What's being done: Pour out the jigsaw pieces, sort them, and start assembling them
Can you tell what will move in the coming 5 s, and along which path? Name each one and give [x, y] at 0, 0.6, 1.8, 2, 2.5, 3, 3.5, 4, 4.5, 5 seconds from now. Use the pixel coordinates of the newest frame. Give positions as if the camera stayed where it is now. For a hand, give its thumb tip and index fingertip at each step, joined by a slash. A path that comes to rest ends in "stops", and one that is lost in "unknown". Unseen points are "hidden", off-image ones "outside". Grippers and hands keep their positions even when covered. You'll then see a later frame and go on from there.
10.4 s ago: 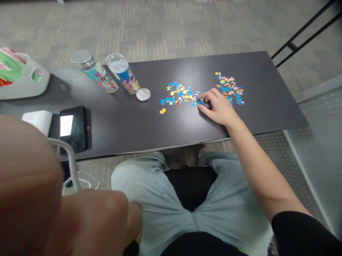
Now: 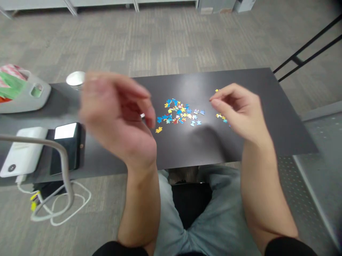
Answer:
yellow jigsaw piece with red and white stripe: hidden hidden [189, 127] [188, 130] [187, 135] stops
left hand: [129, 74]/[156, 100] [165, 132]/[161, 126] [175, 119]/[173, 113] [173, 124]/[168, 115] [170, 122]/[168, 116] [166, 119]/[167, 113] [174, 122]/[176, 115] [176, 121]/[182, 115] [177, 122]/[178, 119] [176, 122]/[177, 117]
right hand: [211, 103]/[213, 104] [196, 121]/[195, 122] [192, 126]/[188, 123] [190, 132]/[189, 130] [193, 116]/[188, 113] [193, 113]/[186, 107] [192, 116]/[187, 114] [193, 118]/[184, 115] [193, 123]/[195, 122] [199, 120]/[196, 118]

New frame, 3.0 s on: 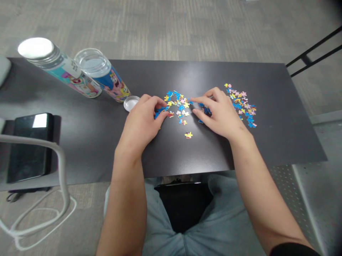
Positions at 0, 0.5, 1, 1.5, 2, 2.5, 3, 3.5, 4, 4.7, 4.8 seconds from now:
pale yellow jigsaw piece: hidden [191, 113] [191, 113] [193, 119] [193, 119] [195, 123] [197, 132] stops
left hand: [164, 115]/[166, 108] [174, 119]/[177, 111] [177, 117]/[184, 111] [177, 119]/[179, 116] [176, 120]/[178, 113] [183, 136]/[185, 126] [184, 134]/[185, 132] [186, 134]/[186, 131] stops
right hand: [196, 110]/[189, 102] [196, 113]/[189, 110] [197, 116]/[186, 112] [196, 121]/[199, 120] [204, 118]/[200, 116] [197, 125]/[196, 123] [199, 133]/[199, 132] [198, 133]/[196, 130] [196, 133]/[194, 130] [198, 129]/[194, 125] [197, 133]/[193, 127]

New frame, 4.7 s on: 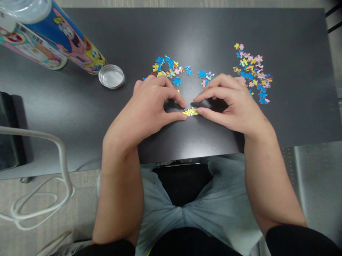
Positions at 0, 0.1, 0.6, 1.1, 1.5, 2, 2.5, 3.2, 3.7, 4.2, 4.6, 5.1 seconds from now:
pale yellow jigsaw piece: [193, 112] [193, 111] [195, 113] [196, 109] [194, 108] [193, 106] [192, 104] [191, 102] stops
yellow patterned jigsaw piece: [177, 92] [177, 92] [177, 92] [177, 92] [177, 92] [177, 92] [177, 95] [178, 101] [190, 102] [189, 113] stops
left hand: [183, 116]/[184, 111] [185, 116]/[184, 111] [185, 116]/[186, 112] [180, 113]/[179, 110] [173, 98]/[171, 95] [176, 101]/[177, 90] [172, 102]/[176, 96] [175, 107]/[178, 102] [191, 108]/[187, 99] [179, 117]/[179, 113] [180, 118]/[179, 115] [179, 118]/[180, 115]
right hand: [196, 109]/[191, 104] [194, 113]/[190, 107] [194, 116]/[194, 113] [200, 108]/[196, 106] [199, 108]/[192, 107] [196, 109]/[190, 105] [197, 106]/[194, 104] [195, 104]/[193, 102] [192, 104]/[191, 106] [193, 109]/[193, 112] [194, 109]/[193, 110] [190, 118]/[189, 112]

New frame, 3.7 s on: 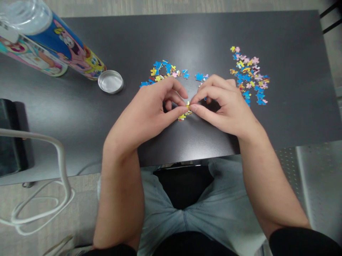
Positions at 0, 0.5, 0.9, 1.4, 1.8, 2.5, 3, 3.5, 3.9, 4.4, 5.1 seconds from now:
yellow patterned jigsaw piece: [188, 105] [188, 116] [188, 117] [188, 116] [186, 117] stops
left hand: [189, 111]/[186, 102] [178, 120]/[177, 115] [179, 120]/[178, 117] [178, 120]/[179, 118] [182, 124]/[182, 118] [175, 116]/[171, 120] [178, 116]/[172, 117] [164, 94]/[161, 92] [142, 94]/[139, 93] [148, 119]/[143, 112] [143, 104]/[145, 99]
right hand: [191, 107]/[190, 108] [191, 112]/[192, 114] [193, 111]/[192, 113] [189, 120]/[187, 114] [188, 118]/[186, 118] [184, 117]/[184, 114] [184, 117]/[185, 114] [195, 110]/[191, 105] [194, 108]/[189, 105] [188, 98]/[184, 96] [166, 82]/[161, 82]

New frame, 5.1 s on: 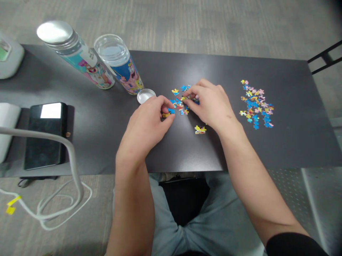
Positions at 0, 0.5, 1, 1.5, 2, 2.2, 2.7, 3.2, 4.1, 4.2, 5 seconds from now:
yellow jigsaw piece with red and white stripe: [198, 129] [198, 129] [198, 129] [198, 129] [198, 129] [198, 129] [205, 130] stops
pale yellow jigsaw piece: [208, 120] [208, 120] [208, 120] [208, 120] [208, 120] [208, 120] [208, 120] [208, 120] [208, 120] [208, 120] [200, 118]
yellow patterned jigsaw piece: [203, 130] [203, 130] [203, 130] [203, 130] [203, 130] [203, 130] [210, 131] stops
yellow jigsaw piece with dark markings: [183, 99] [180, 107] [180, 108] [181, 112] [225, 100] [229, 113] [214, 130] stops
left hand: [169, 116]/[171, 112] [177, 118]/[177, 114] [176, 121]/[173, 118] [175, 121]/[173, 119] [186, 126]/[188, 122] [190, 129]/[192, 126] [202, 132]/[202, 130] [204, 133]/[203, 131] [205, 134]/[204, 131] [205, 131]/[205, 129] [197, 116]/[198, 117]
right hand: [188, 100]/[183, 99] [187, 105]/[181, 103] [183, 106]/[182, 108] [185, 112]/[183, 111] [222, 103]/[228, 100] [223, 116]/[230, 113] [214, 131]/[215, 130] [215, 133]/[218, 131] [221, 125]/[224, 127] [229, 116]/[232, 117] [214, 110]/[215, 108]

